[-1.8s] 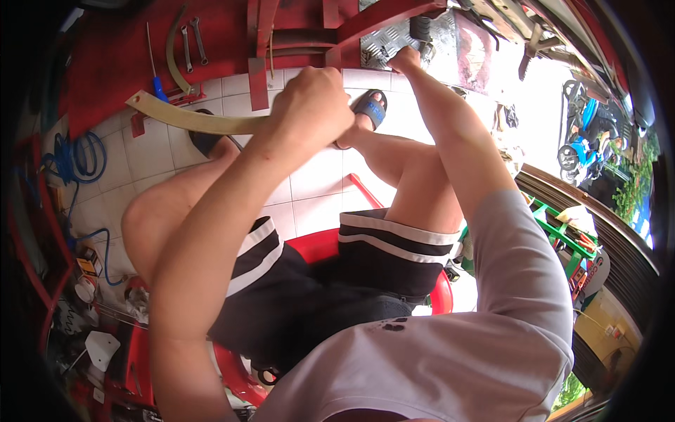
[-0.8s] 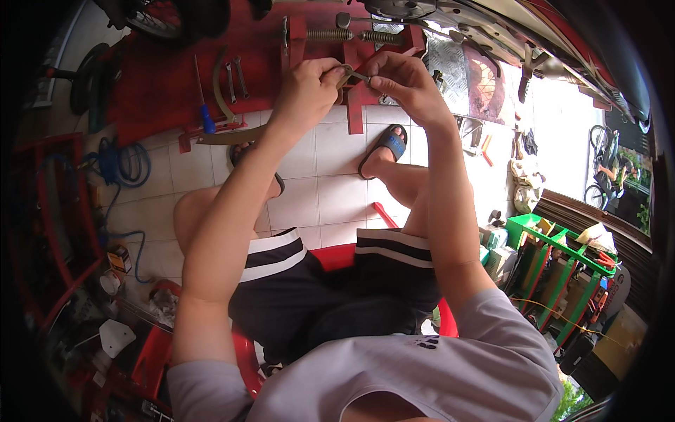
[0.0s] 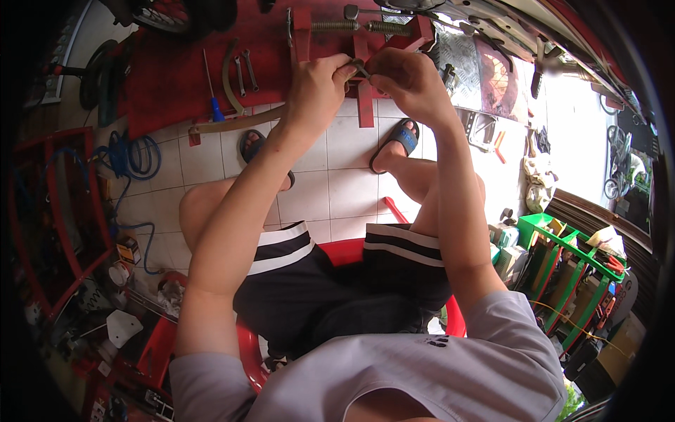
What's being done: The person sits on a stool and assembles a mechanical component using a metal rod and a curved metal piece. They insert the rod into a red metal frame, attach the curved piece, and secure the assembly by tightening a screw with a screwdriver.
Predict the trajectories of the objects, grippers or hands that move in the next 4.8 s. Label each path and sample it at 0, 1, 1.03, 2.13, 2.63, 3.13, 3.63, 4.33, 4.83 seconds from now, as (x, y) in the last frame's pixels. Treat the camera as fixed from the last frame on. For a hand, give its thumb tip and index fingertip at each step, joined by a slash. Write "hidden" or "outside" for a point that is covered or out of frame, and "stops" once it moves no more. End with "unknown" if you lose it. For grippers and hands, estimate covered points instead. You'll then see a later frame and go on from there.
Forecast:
long curved brass-colored metal bar: (274, 114) hidden hidden (335, 141) (322, 131) (331, 134) stops
long steel bolt: (361, 69) (347, 50) (348, 50) (320, 58) hidden hidden hidden hidden hidden
left hand: (349, 64)/(352, 64) (353, 66)/(351, 72) (354, 66)/(351, 73) (276, 70)/(267, 72) (297, 71)/(284, 68) (298, 67)/(286, 70) (299, 68)/(293, 68) (302, 68)/(292, 71) (304, 70)/(290, 75)
right hand: (377, 80)/(373, 71) (354, 63)/(363, 60) (353, 63)/(363, 59) (331, 51)/(319, 62) (323, 46)/(312, 54) (322, 47)/(313, 54) (319, 46)/(311, 55) (316, 48)/(319, 59) (314, 52)/(316, 62)

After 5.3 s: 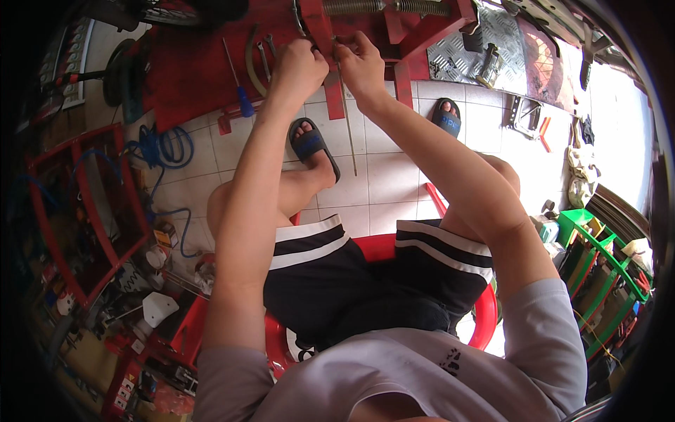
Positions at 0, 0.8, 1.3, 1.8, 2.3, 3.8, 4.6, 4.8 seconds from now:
long curved brass-colored metal bar: (346, 111) (343, 95) (343, 95) (343, 95) (343, 95) (343, 95) (336, 61) (338, 59)
small metal nut: hidden hidden hidden hidden (445, 67) (357, 54) (307, 54) (308, 52)
left hand: (317, 52)/(314, 54) (324, 57)/(310, 50) (323, 60)/(305, 53) (324, 63)/(306, 52) (323, 67)/(305, 56) (350, 63)/(358, 48) (309, 45)/(310, 41) (309, 43)/(312, 39)
right hand: (341, 45)/(339, 45) (441, 80)/(441, 82) (451, 69)/(450, 62) (452, 65)/(450, 66) (445, 68)/(449, 66) (363, 56)/(359, 56) (331, 75)/(336, 43) (329, 77)/(337, 41)

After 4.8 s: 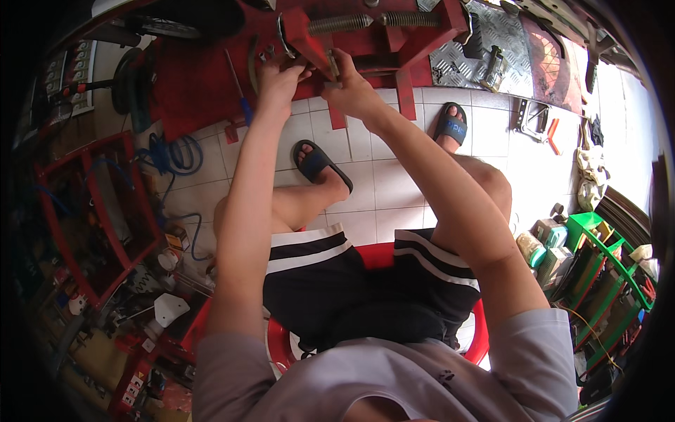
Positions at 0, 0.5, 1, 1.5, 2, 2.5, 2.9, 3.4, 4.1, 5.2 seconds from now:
long curved brass-colored metal bar: (334, 72) (337, 133) (346, 134) (348, 135) (355, 135) (361, 132) (358, 134) (359, 135) (351, 144) (351, 153)
small metal nut: (305, 65) (305, 65) (306, 61) (307, 58) (309, 54) (310, 51) (315, 50) (314, 56) hidden hidden
left hand: (305, 57)/(308, 52) (307, 57)/(312, 52) (305, 57)/(312, 55) (295, 50)/(301, 45) (284, 39)/(291, 41) (293, 35)/(301, 39) (308, 55)/(312, 48) (306, 59)/(311, 54) (306, 56)/(309, 48) (304, 56)/(302, 54)
right hand: (326, 90)/(333, 53) (338, 99)/(341, 53) (339, 97)/(335, 56) (339, 96)/(334, 56) (341, 95)/(337, 58) (346, 93)/(342, 56) (345, 94)/(339, 57) (344, 94)/(339, 57) (332, 90)/(329, 54) (335, 94)/(328, 54)

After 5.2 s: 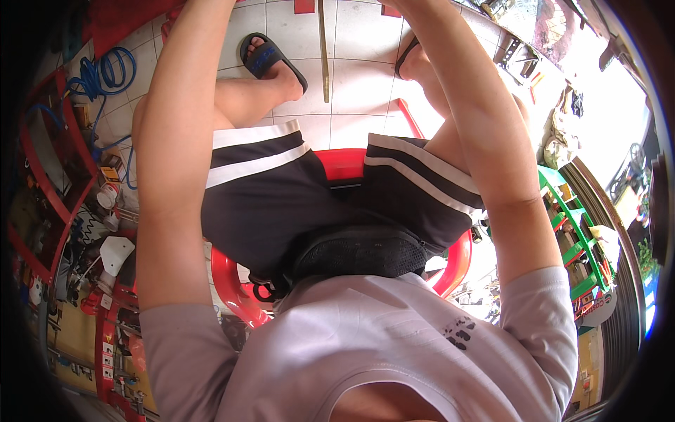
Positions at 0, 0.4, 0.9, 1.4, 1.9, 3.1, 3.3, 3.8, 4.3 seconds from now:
long curved brass-colored metal bar: (323, 32) (323, 27) (317, 12) outside outside (290, 11) (302, 6) (311, 4) (315, 5)
right hand: outside outside outside outside outside outside outside (517, 10)/(506, 11) outside

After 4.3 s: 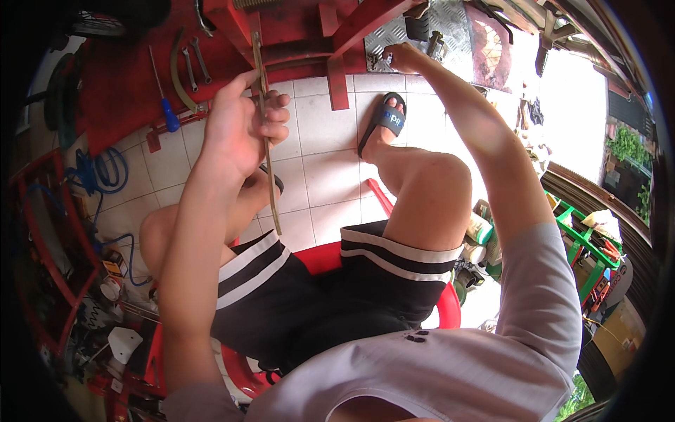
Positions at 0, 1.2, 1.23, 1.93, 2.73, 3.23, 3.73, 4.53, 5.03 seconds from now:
right hand: (389, 61)/(379, 56) (377, 57)/(370, 52) (378, 57)/(371, 52) (374, 59)/(368, 53) (377, 58)/(373, 55) (385, 55)/(384, 52) stops

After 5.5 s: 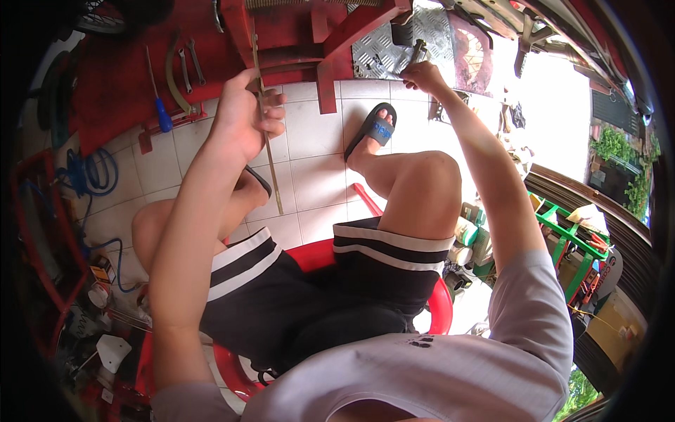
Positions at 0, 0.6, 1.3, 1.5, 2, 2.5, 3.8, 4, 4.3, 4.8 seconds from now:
long curved brass-colored metal bar: (265, 129) (272, 109) (261, 125) (259, 120) (257, 125) stops
small metal screw: (404, 80) (317, 51) (269, 84) (266, 82) (263, 90) (263, 91) (263, 89) stops
left hand: (257, 70)/(273, 91) (262, 64)/(274, 80) (257, 80)/(270, 89) (252, 82)/(271, 90) (251, 89)/(268, 93) (250, 96)/(262, 96) (251, 98)/(259, 91) (251, 100)/(261, 93) (248, 96)/(258, 90) (248, 97)/(257, 87)
right hand: (401, 75)/(400, 77) (329, 51)/(313, 44) (281, 82)/(276, 81) (276, 83)/(269, 82) (269, 89)/(268, 85) (268, 89)/(267, 81) (268, 89)/(265, 81) (268, 89)/(266, 81) (270, 86)/(267, 78) (270, 83)/(270, 80)

